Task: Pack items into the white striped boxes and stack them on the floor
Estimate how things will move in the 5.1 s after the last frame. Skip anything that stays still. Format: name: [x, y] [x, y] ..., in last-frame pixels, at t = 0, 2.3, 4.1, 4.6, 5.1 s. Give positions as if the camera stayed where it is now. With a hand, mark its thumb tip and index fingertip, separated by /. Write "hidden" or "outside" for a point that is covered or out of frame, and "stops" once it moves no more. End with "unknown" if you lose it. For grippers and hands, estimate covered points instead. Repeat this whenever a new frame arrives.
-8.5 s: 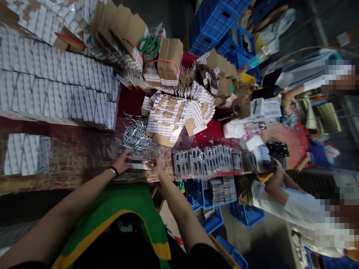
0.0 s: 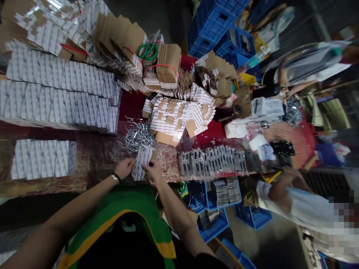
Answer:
white striped box: [141, 163] [142, 170] [84, 157] stops
white striped box: hidden hidden [156, 153] [130, 190] [133, 193]
left hand: [132, 159]/[134, 160] [134, 172]/[139, 162] [145, 149]/[144, 146] [119, 188]/[124, 178] [131, 192]/[133, 187]
right hand: [143, 163]/[143, 161] [148, 178]/[149, 164] unknown

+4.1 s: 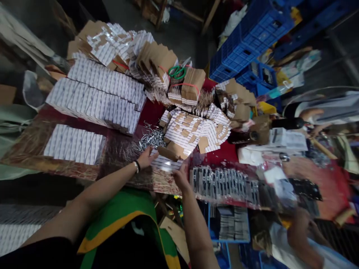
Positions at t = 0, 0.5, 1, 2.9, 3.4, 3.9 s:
white striped box: [167, 160] [136, 190] [138, 193] [159, 172] [156, 173] [153, 175]
left hand: [158, 153]/[156, 150] [125, 184]/[131, 177] [137, 192]/[138, 188] [148, 175]/[150, 168] [149, 173]/[151, 163] [145, 178]/[152, 168]

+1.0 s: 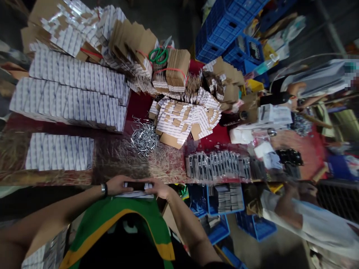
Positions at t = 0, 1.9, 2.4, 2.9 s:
white striped box: [136, 191] [156, 166] [153, 167] [150, 169]
left hand: [135, 190]/[136, 185] [145, 170]/[147, 163] [146, 168]/[146, 158] [142, 174]/[148, 163]

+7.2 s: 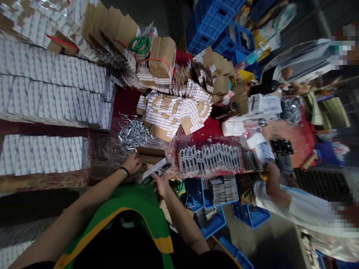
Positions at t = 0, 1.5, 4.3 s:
white striped box: [149, 158] [145, 166] [92, 151]
left hand: [140, 165]/[139, 164] [136, 168]/[141, 160] [127, 185]/[129, 179]
right hand: [152, 174]/[156, 171] [148, 178]/[151, 163] [135, 187]/[139, 179]

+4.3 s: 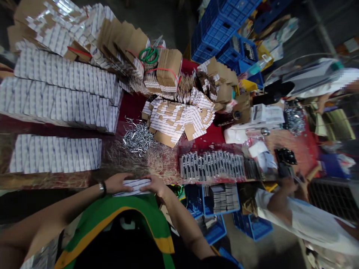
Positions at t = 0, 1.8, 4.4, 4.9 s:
white striped box: [136, 186] [148, 168] [107, 154] [107, 154]
white striped box: hidden hidden [141, 185] [125, 191]
left hand: [131, 189]/[133, 183] [140, 170]/[140, 159] [129, 184]/[133, 171] [119, 195]/[123, 185]
right hand: [139, 191]/[141, 183] [160, 166]/[161, 165] [152, 178]/[145, 171] [127, 195]/[130, 186]

